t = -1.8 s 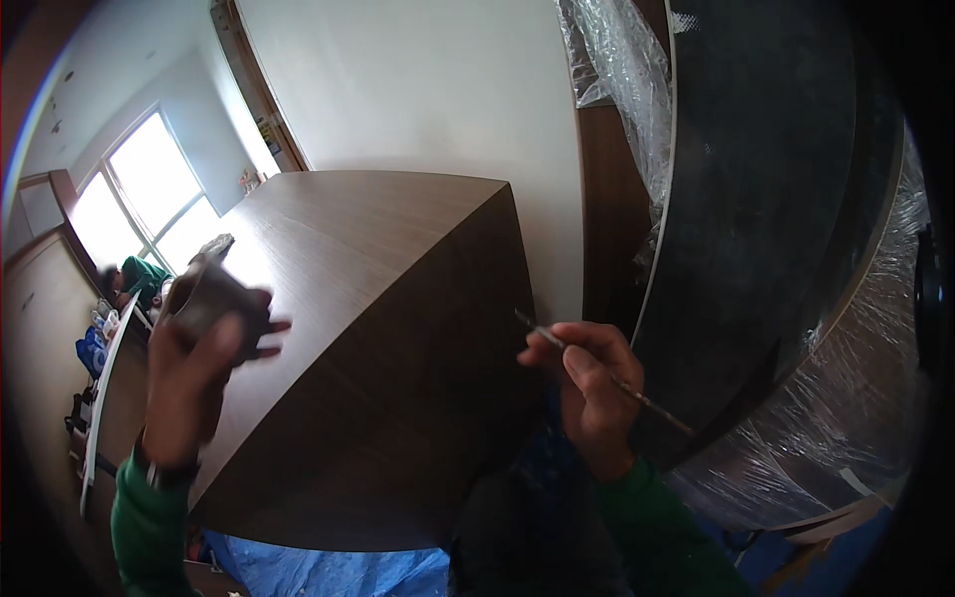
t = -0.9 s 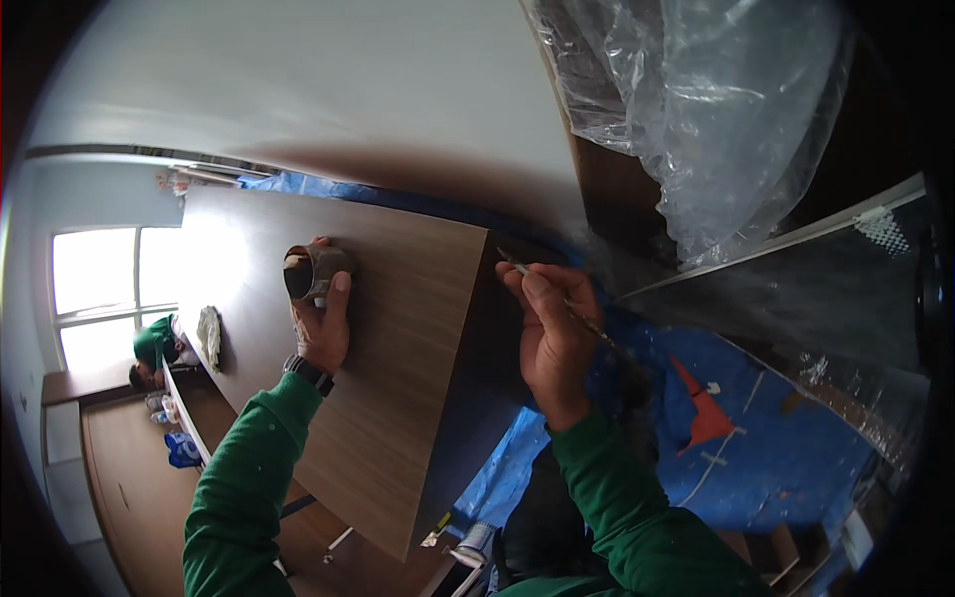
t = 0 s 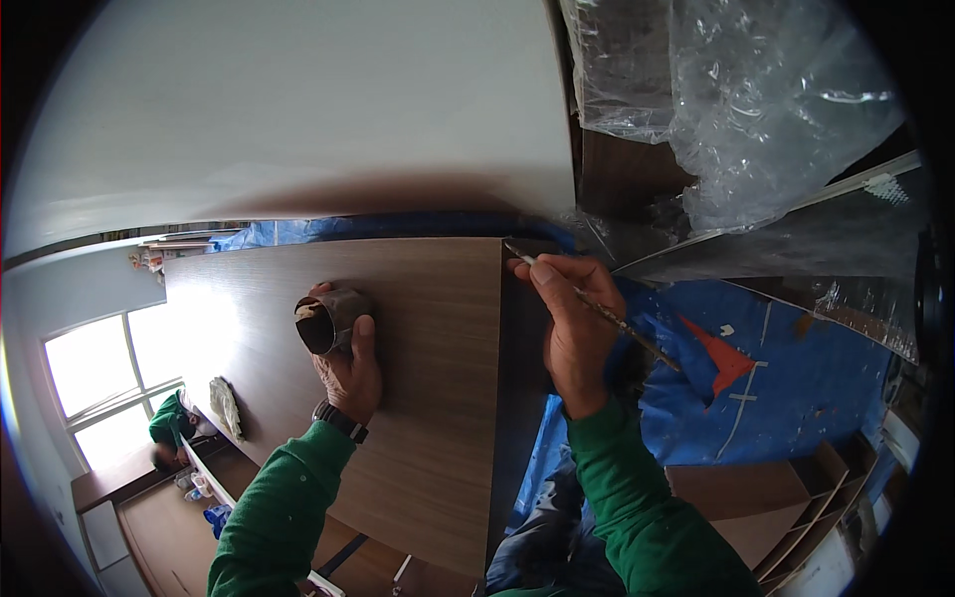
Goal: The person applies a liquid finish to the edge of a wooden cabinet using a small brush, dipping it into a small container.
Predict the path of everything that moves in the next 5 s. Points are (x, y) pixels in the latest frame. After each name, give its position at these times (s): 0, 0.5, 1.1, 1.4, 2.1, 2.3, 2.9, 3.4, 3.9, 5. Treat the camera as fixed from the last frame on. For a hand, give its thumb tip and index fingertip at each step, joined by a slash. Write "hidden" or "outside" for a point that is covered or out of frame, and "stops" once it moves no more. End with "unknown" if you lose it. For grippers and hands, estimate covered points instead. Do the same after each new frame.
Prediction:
thin paintbrush: (592, 306) (591, 301) (593, 299) (592, 299) (593, 307) (594, 308) (591, 314) (592, 321) (589, 318) (589, 332)
right hand: (539, 269)/(544, 260) (535, 264)/(541, 255) (536, 264)/(542, 255) (533, 266)/(537, 254) (535, 274)/(539, 264) (534, 274)/(538, 264) (533, 282)/(536, 274) (536, 287)/(539, 279) (533, 286)/(536, 275) (536, 303)/(536, 294)

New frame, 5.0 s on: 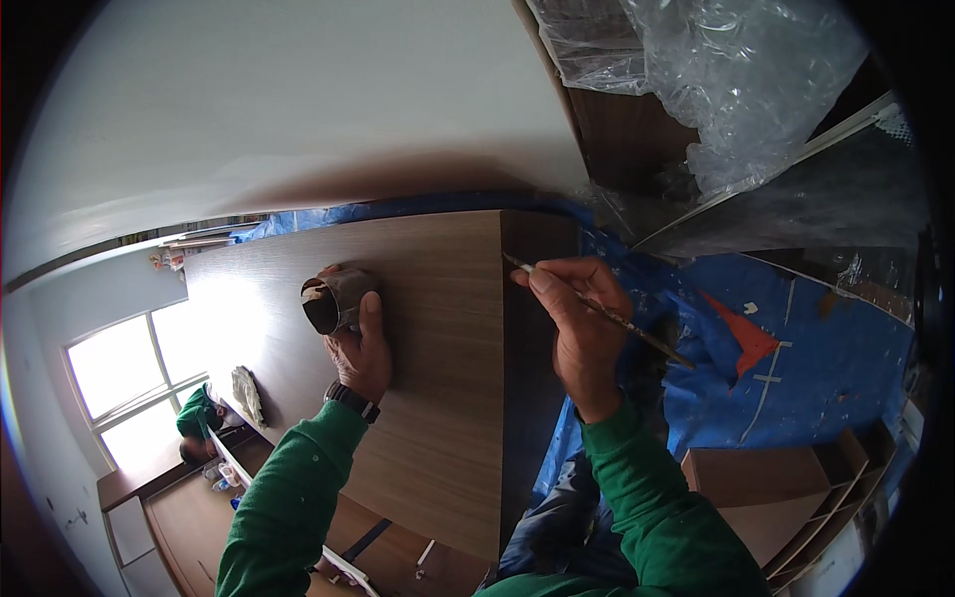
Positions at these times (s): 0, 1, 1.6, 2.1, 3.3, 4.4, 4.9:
thin paintbrush: (597, 307) (596, 313) (597, 323) (598, 328) hidden (596, 332) (597, 333)
right hand: (540, 277)/(542, 268) (538, 284)/(542, 274) (537, 298)/(541, 289) (536, 303)/(539, 294) unknown

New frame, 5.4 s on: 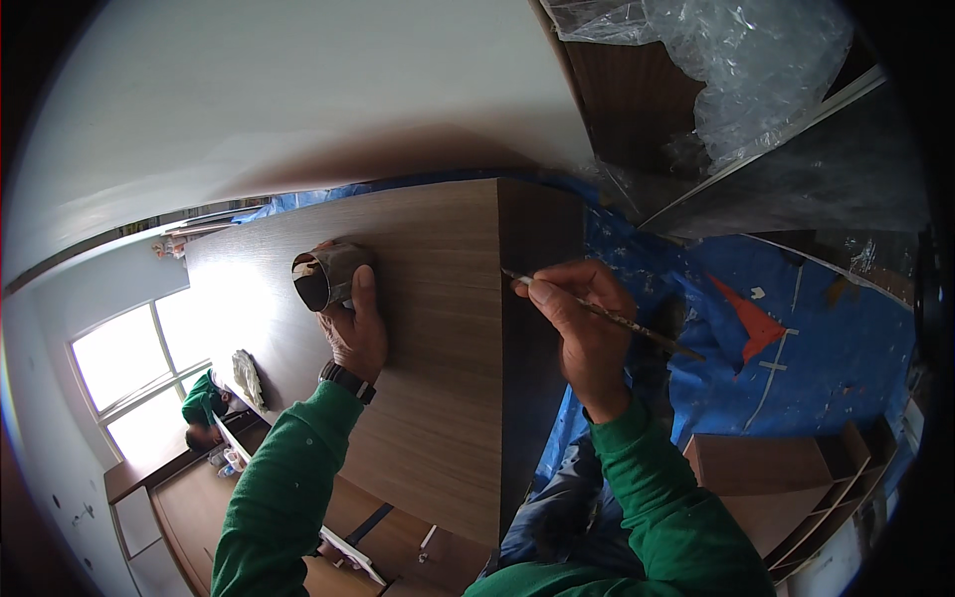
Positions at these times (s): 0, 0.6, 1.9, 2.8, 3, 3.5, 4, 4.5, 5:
small metal can: (328, 276) (329, 274) (485, 517) (488, 590) (494, 567) (382, 311) (368, 238) (362, 251) (359, 253)
thin paintbrush: (601, 312) (602, 316) outside outside outside (648, 576) (631, 385) (605, 319) (604, 317)
left hand: (359, 269)/(342, 247) (360, 267)/(345, 248) (509, 516)/(459, 505) (514, 572)/outside (515, 551)/(478, 580) (430, 319)/(380, 288) (403, 236)/(362, 226) (405, 246)/(363, 231) (401, 249)/(359, 231)
right hand: (541, 287)/(542, 282) (541, 295)/(542, 289) outside outside outside (628, 566)/(618, 537) (573, 340)/(570, 330) (543, 284)/(545, 280) (540, 284)/(541, 283)

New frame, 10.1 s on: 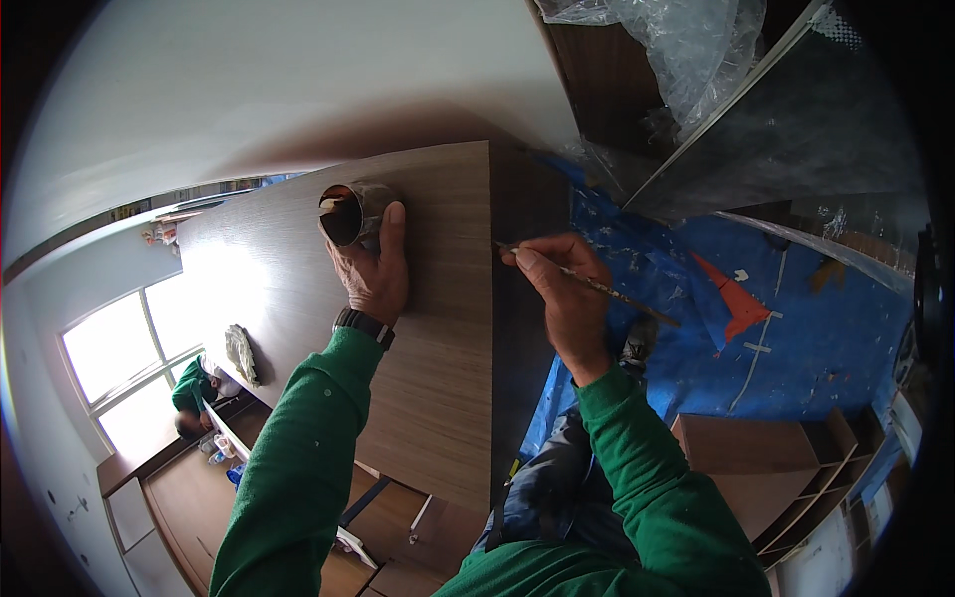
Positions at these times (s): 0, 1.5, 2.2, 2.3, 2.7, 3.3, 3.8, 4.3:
thin paintbrush: (586, 281) (589, 290) (587, 292) (587, 293) (588, 298) (585, 295) (587, 298) (587, 305)
right hand: (525, 254)/(525, 250) (521, 270)/(522, 264) (523, 267)/(523, 263) (522, 269)/(522, 264) (521, 278)/(522, 273) (522, 275)/(522, 269) (523, 276)/(523, 270) (522, 288)/(520, 282)

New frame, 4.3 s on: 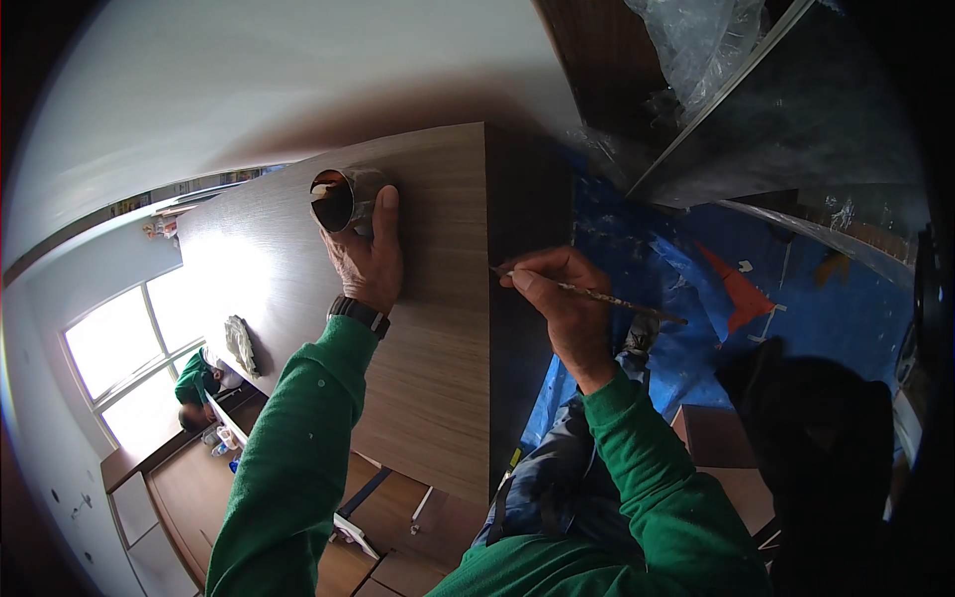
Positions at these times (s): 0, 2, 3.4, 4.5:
right hand: (521, 275)/(519, 269) (521, 275)/(521, 268) (521, 284)/(521, 277) (519, 297)/(520, 290)

